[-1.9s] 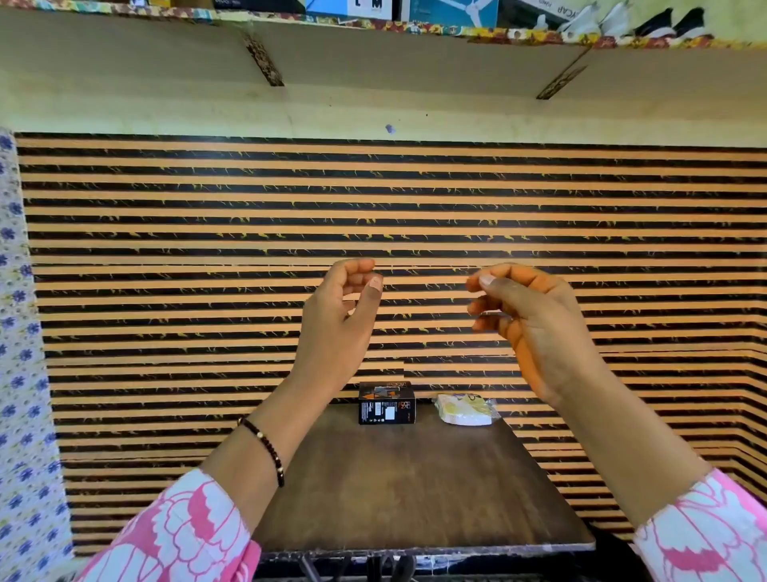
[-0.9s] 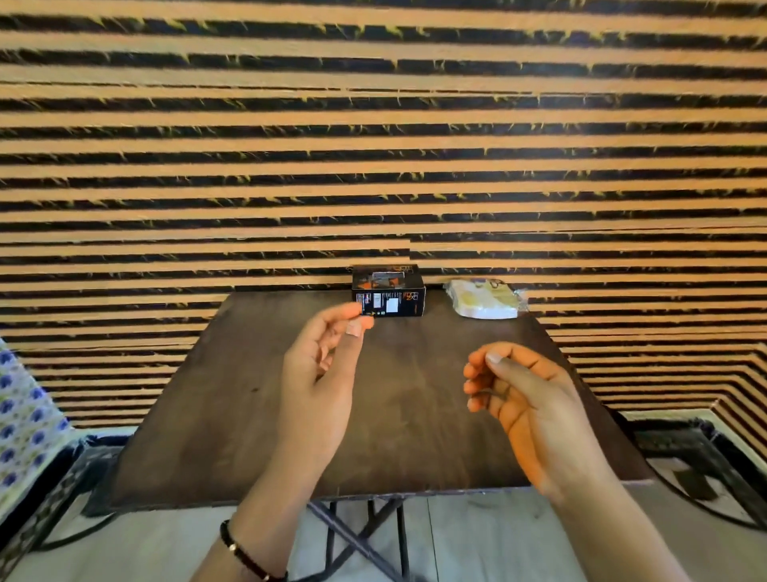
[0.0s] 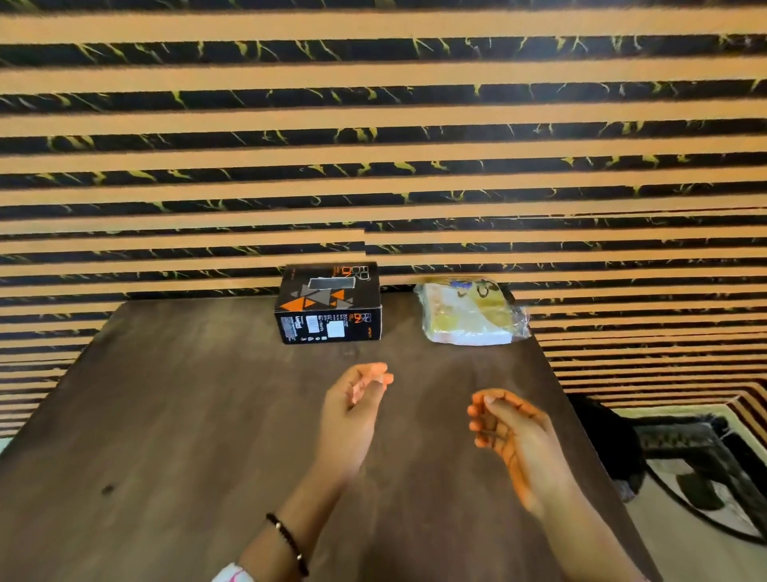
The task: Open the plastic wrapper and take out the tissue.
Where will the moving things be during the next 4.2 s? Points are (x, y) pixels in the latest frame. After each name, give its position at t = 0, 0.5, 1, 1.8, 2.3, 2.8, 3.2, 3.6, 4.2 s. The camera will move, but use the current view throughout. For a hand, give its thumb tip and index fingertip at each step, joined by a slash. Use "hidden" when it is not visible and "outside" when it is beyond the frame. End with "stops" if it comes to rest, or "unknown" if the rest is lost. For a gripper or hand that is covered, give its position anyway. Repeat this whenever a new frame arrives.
clear and yellow printed plastic wrapper: (469, 312) (468, 308) (458, 328) (431, 458) (430, 454) (431, 459) (426, 458) (430, 452) (437, 445)
stack of white tissues with orange border: (467, 316) (467, 313) (458, 333) (430, 462) (428, 461) (428, 467) (426, 464) (429, 460) (432, 454)
left hand: (380, 380)/(391, 374) (447, 322)/(430, 316) (435, 359)/(435, 336) (374, 532)/(377, 477) (418, 508)/(405, 433) (423, 523)/(409, 441) (431, 521)/(412, 447) (438, 518)/(425, 437) (450, 505)/(433, 422)
right hand: (484, 403)/(470, 402) (501, 329)/(512, 314) (487, 376)/(499, 341) (469, 540)/(482, 486) (433, 472)/(445, 446) (437, 481)/(449, 483) (447, 484)/(444, 494) (438, 474)/(450, 474) (440, 454)/(461, 452)

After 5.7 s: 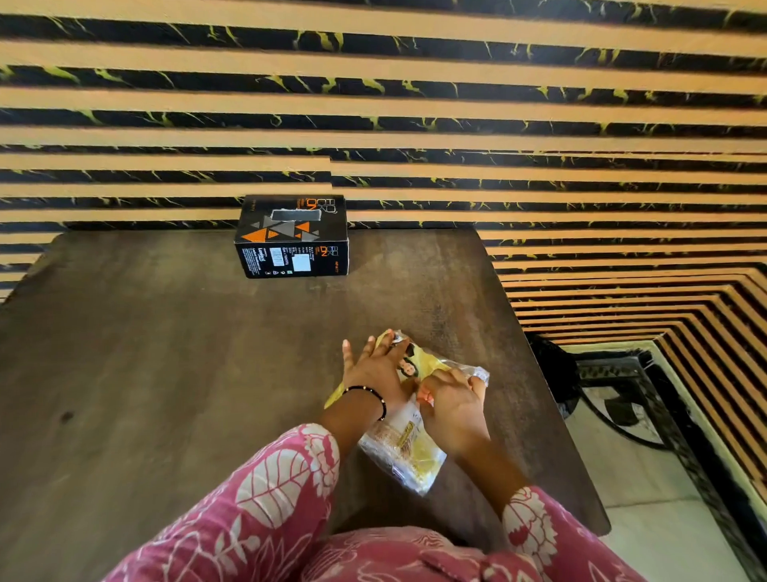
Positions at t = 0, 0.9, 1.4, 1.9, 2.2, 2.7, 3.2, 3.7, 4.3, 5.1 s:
clear and yellow printed plastic wrapper: (407, 410) (405, 410) (413, 412) (408, 395) (411, 394) (406, 395) (405, 393) (415, 398) (417, 403) (421, 404)
stack of white tissues with orange border: (403, 415) (398, 415) (405, 414) (390, 388) (382, 382) (374, 380) (371, 379) (388, 391) (390, 399) (391, 406)
left hand: (417, 374)/(405, 334) (404, 365)/(405, 339) (403, 365)/(399, 323) (405, 372)/(394, 333) (413, 380)/(402, 337) (422, 395)/(398, 351) (418, 389)/(399, 353) (380, 363)/(368, 364) (364, 390)/(337, 379) (343, 380)/(349, 407)
right hand: (422, 392)/(416, 389) (416, 395)/(406, 397) (446, 408)/(447, 394) (473, 439)/(472, 435) (471, 444)/(467, 440) (459, 437)/(454, 425) (463, 424)/(471, 424) (448, 415)/(441, 400) (427, 389)/(434, 380) (426, 403)/(427, 381)

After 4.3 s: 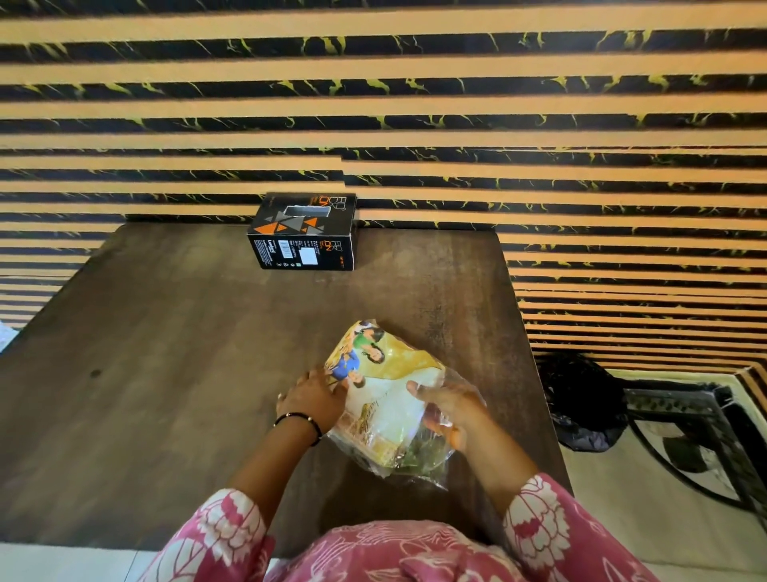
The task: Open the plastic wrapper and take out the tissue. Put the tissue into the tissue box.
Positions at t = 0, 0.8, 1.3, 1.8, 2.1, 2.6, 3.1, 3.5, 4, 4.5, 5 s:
clear and yellow printed plastic wrapper: (393, 400) (395, 400) (381, 404) (356, 388) (336, 390) (308, 396) (304, 397) (306, 397) (198, 399) (105, 375) (110, 364)
stack of white tissues with orange border: (381, 396) (380, 403) (399, 403) (401, 386) (424, 389) (461, 388) stops
left hand: (342, 380)/(322, 367) (319, 366)/(321, 393) (321, 381)/(312, 399) (286, 380)/(287, 381) (307, 356)/(275, 334) (341, 412)/(329, 366) (345, 409)/(328, 365) (303, 414)/(289, 378) (170, 416)/(170, 381) (65, 381)/(79, 355) (113, 388)/(103, 356)
right hand: (400, 385)/(415, 379) (398, 400)/(408, 380) (428, 405)/(433, 376) (429, 394)/(435, 353) (445, 402)/(445, 365) (484, 399)/(481, 378) (452, 418)/(461, 468) (333, 426)/(336, 392) (214, 420)/(227, 372) (125, 346)/(122, 322) (126, 387)/(125, 362)

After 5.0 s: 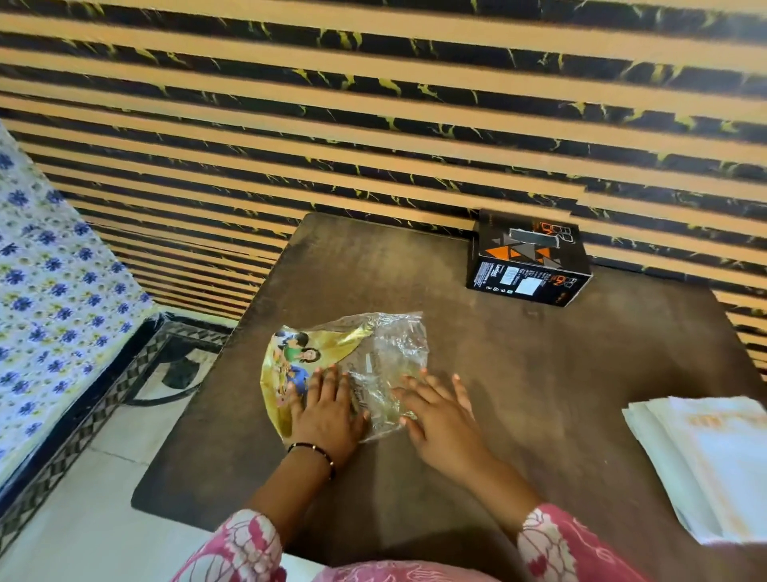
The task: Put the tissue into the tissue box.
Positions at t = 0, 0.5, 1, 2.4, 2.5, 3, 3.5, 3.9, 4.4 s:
stack of white tissues with orange border: (707, 466) (723, 461) (704, 459) (746, 466) stops
black and orange cardboard tissue box: (529, 258) (529, 258) (529, 258) (537, 272) (542, 292) (566, 377) (549, 387) (534, 388) (533, 388)
left hand: (368, 404)/(346, 365) (571, 452)/(544, 396) (679, 492)/(672, 445) (519, 306)/(492, 273) (518, 324)/(496, 290) (538, 449)/(525, 390) (590, 386)/(552, 334) (582, 382)/(551, 335) (580, 381)/(553, 333)
right hand: (402, 412)/(390, 381) (703, 474)/(713, 446) (715, 486)/(733, 449) (591, 324)/(594, 289) (599, 347)/(604, 310) (632, 478)/(640, 426) (625, 422)/(615, 404) (624, 408)/(614, 404) (648, 422)/(652, 360)

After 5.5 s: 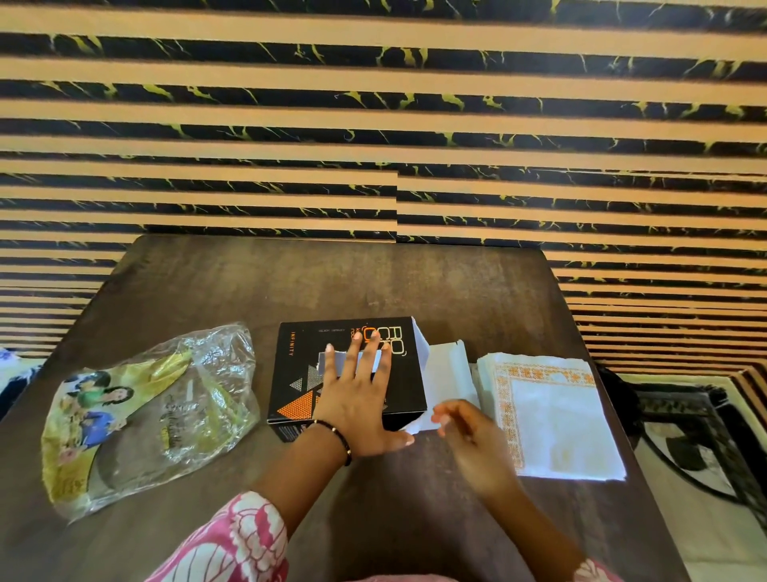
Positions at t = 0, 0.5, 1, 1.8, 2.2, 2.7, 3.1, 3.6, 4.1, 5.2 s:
stack of white tissues with orange border: (551, 415) (551, 415) (551, 415) (533, 418) (562, 448) (574, 463) (553, 402) (591, 416) (571, 445) (604, 479)
left hand: (415, 428)/(389, 340) (419, 435)/(390, 343) (407, 403)/(387, 339) (514, 439)/(483, 421) (540, 449)/(525, 442) (582, 462)/(577, 439) (569, 407)/(556, 375) (575, 411)/(567, 390) (559, 441)/(553, 434) (577, 470)/(551, 435)
right hand: (435, 415)/(431, 413) (410, 304)/(396, 318) (489, 351)/(476, 351) (561, 424)/(566, 423) (594, 453)/(591, 442) (599, 464)/(594, 447) (635, 432)/(608, 432) (640, 414)/(619, 390) (627, 429)/(596, 426) (695, 532)/(618, 469)

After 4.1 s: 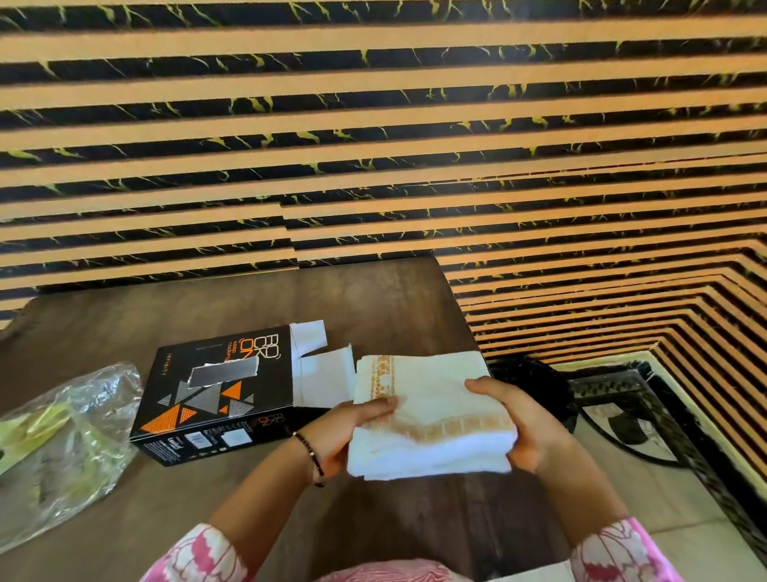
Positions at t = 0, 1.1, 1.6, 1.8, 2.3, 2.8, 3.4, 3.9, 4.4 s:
stack of white tissues with orange border: (431, 414) (458, 436) (441, 415) (424, 390) (365, 338) (344, 357) (336, 356) (338, 358) (343, 362)
left hand: (399, 407)/(408, 405) (405, 425)/(411, 408) (384, 417)/(393, 383) (363, 386)/(368, 368) (262, 370)/(258, 339) stops
right hand: (461, 386)/(446, 391) (504, 458)/(470, 427) (480, 419)/(455, 392) (478, 410)/(456, 395) (392, 355)/(387, 354) (391, 345)/(375, 356) (374, 339)/(363, 350) (378, 340)/(365, 349) (373, 354)/(375, 324)

